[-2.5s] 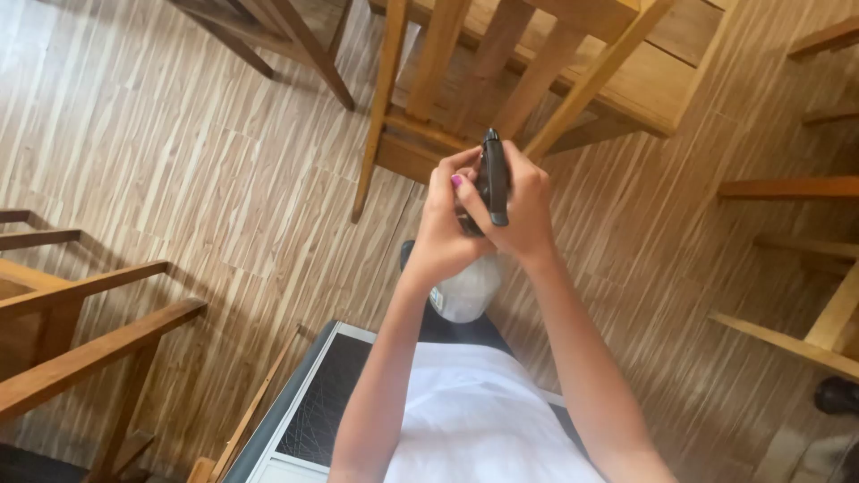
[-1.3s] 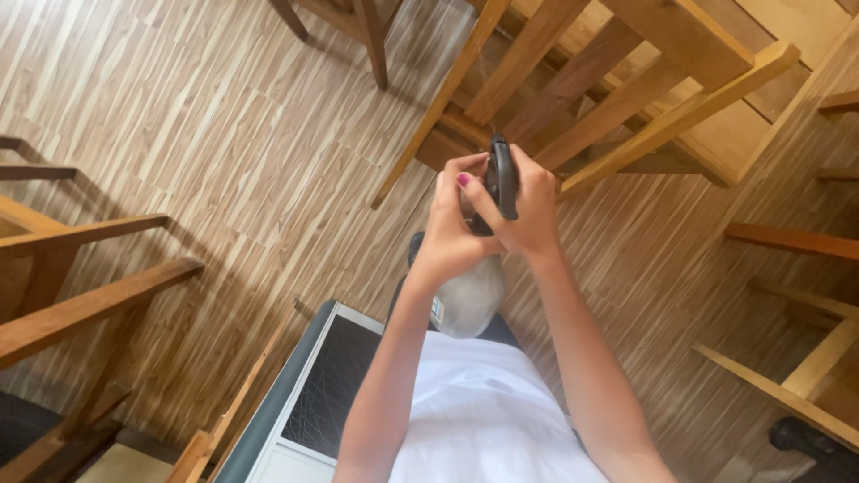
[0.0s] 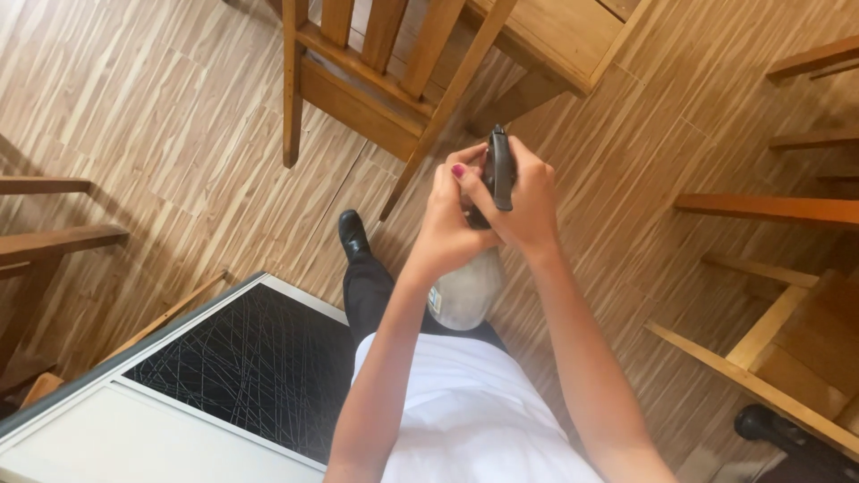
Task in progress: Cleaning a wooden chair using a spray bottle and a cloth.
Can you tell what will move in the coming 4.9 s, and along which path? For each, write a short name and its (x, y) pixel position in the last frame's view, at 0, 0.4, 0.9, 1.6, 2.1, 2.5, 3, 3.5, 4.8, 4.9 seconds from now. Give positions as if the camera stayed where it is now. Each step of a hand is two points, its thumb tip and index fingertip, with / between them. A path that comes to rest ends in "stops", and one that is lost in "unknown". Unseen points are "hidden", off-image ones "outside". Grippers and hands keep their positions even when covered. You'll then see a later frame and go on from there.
clear spray bottle with black trigger: (479, 235) (468, 241) (479, 250) (464, 252) (401, 244) (365, 232) (344, 226) (348, 232) (536, 282) (539, 280)
left hand: (513, 229)/(484, 146) (500, 236)/(465, 159) (509, 243)/(478, 167) (492, 249)/(454, 172) (419, 230)/(371, 161) (379, 219)/(332, 152) (351, 212)/(308, 146) (356, 222)/(316, 152) (569, 275)/(518, 209) (577, 274)/(526, 209)
right hand: (459, 169)/(484, 163) (439, 183)/(467, 175) (453, 187)/(479, 181) (428, 201)/(458, 189) (348, 190)/(376, 177) (305, 179)/(333, 166) (276, 173)/(310, 160) (284, 177)/(319, 166) (508, 241)/(525, 224) (514, 241)/(532, 223)

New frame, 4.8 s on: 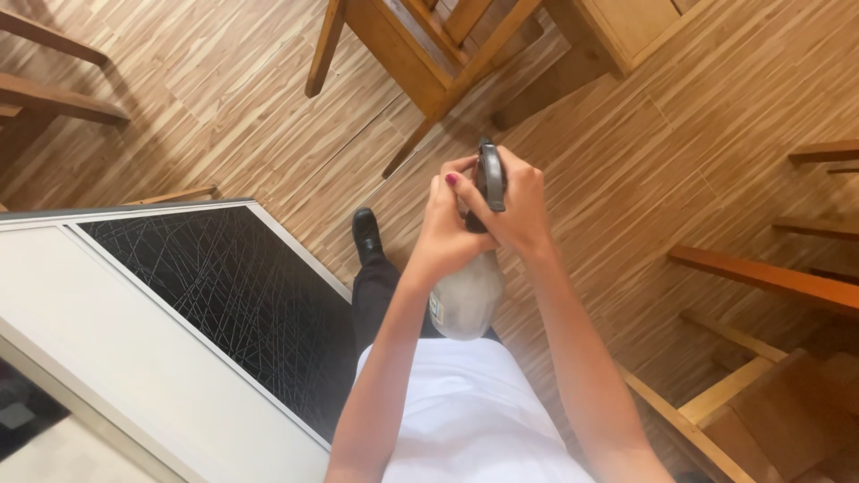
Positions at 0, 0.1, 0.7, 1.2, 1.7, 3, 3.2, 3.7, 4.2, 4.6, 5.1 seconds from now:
clear spray bottle with black trigger: (476, 241) (479, 239) (504, 201) (628, 112) outside outside outside outside stops
left hand: (504, 235)/(475, 160) (511, 233)/(481, 157) (536, 206)/(519, 112) (659, 135)/(688, 2) outside outside outside outside outside outside outside
right hand: (453, 177)/(477, 172) (458, 178)/(483, 171) (491, 132)/(523, 130) (631, 46)/(681, 22) outside outside outside outside outside outside outside

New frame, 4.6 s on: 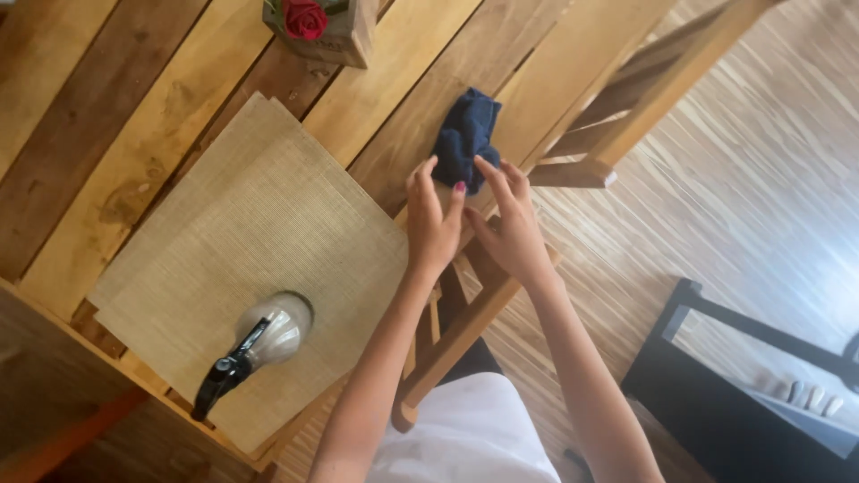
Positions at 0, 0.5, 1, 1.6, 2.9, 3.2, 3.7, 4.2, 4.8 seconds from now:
dark blue cloth: (466, 140) (482, 133) (465, 193) (438, 240) (382, 293) (383, 227) (395, 76) (421, 75) (470, 105)
left hand: (461, 185)/(434, 156) (487, 177)/(463, 149) (430, 199)/(433, 177) (442, 241)/(422, 200) (373, 258)/(375, 249) (372, 178)/(383, 174) (384, 37)/(396, 43) (419, 75)/(448, 46) (470, 78)/(466, 94)
right hand: (471, 213)/(481, 159) (485, 185)/(509, 144) (516, 183)/(507, 156) (448, 206)/(461, 209) (400, 254)/(424, 249) (422, 164)/(438, 162) (378, 82)/(407, 47) (423, 74)/(439, 56) (503, 109)/(513, 126)

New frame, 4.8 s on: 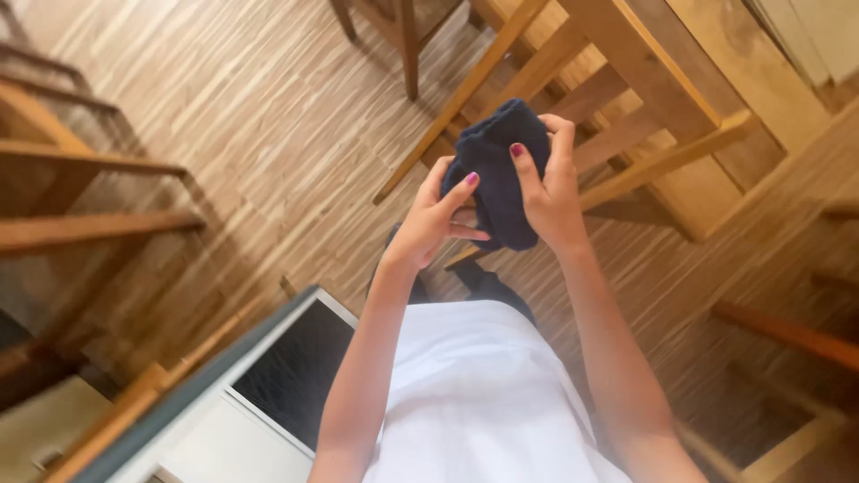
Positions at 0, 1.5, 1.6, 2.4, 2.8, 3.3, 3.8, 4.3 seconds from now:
dark blue cloth: (499, 174) outside outside outside (563, 24) (612, 125) (648, 160) (615, 170)
left hand: (472, 177)/(476, 167) outside outside outside outside (590, 70)/(611, 46) (632, 149)/(649, 121) (586, 171)/(590, 149)
right hand: (518, 144)/(533, 121) outside (504, 8)/outside outside (542, 25)/(573, 13) (594, 135)/(634, 112) (625, 175)/(662, 151) (587, 173)/(605, 161)

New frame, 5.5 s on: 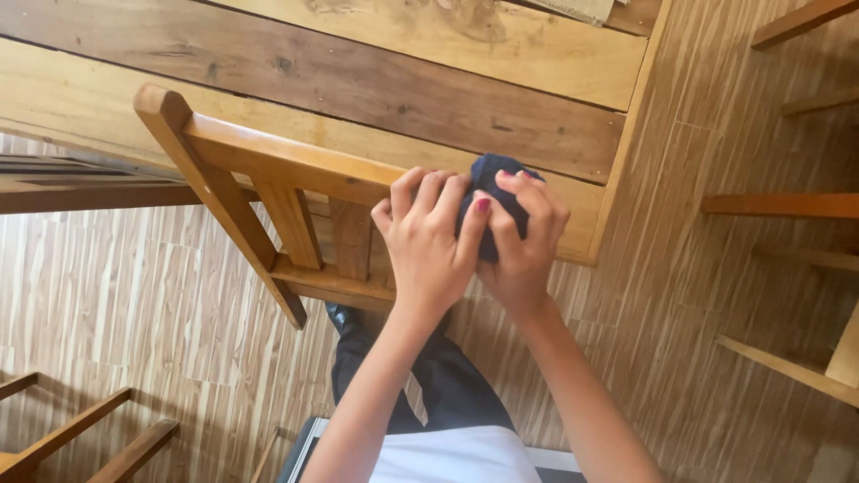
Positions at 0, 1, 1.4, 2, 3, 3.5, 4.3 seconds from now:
dark blue cloth: (499, 201) (493, 217) (469, 256) (208, 154) (218, 165) (275, 191) (291, 183)
left hand: (484, 203)/(467, 177) (481, 209)/(467, 172) (450, 218)/(455, 187) (155, 179)/(141, 149) (140, 179)/(130, 162) (243, 210)/(233, 198) (248, 207)/(245, 185)
right hand: (470, 211)/(484, 196) (476, 234)/(481, 216) (464, 264)/(457, 247) (224, 162)/(183, 115) (233, 160)/(201, 148) (294, 216)/(269, 193) (282, 200)/(278, 194)

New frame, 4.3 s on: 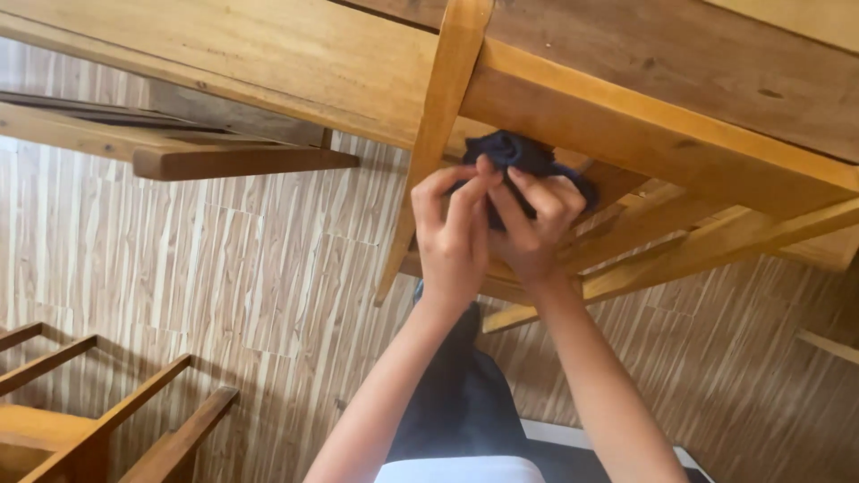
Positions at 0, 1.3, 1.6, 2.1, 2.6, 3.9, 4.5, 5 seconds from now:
dark blue cloth: (523, 172) (573, 210) (538, 228) (696, 247) (698, 237) outside (831, 274) (797, 265)
left hand: (478, 198)/(490, 173) (576, 243)/(586, 229) (537, 255)/(538, 239) (689, 290)/(696, 246) (672, 262)/(689, 264) outside (805, 298)/(841, 275) (774, 285)/(795, 265)
right hand: (483, 186)/(492, 181) (568, 224)/(583, 231) (529, 250)/(542, 246) (678, 254)/(712, 232) (672, 244)/(695, 247) (839, 292)/outside (789, 261)/(827, 270) (757, 263)/(806, 265)

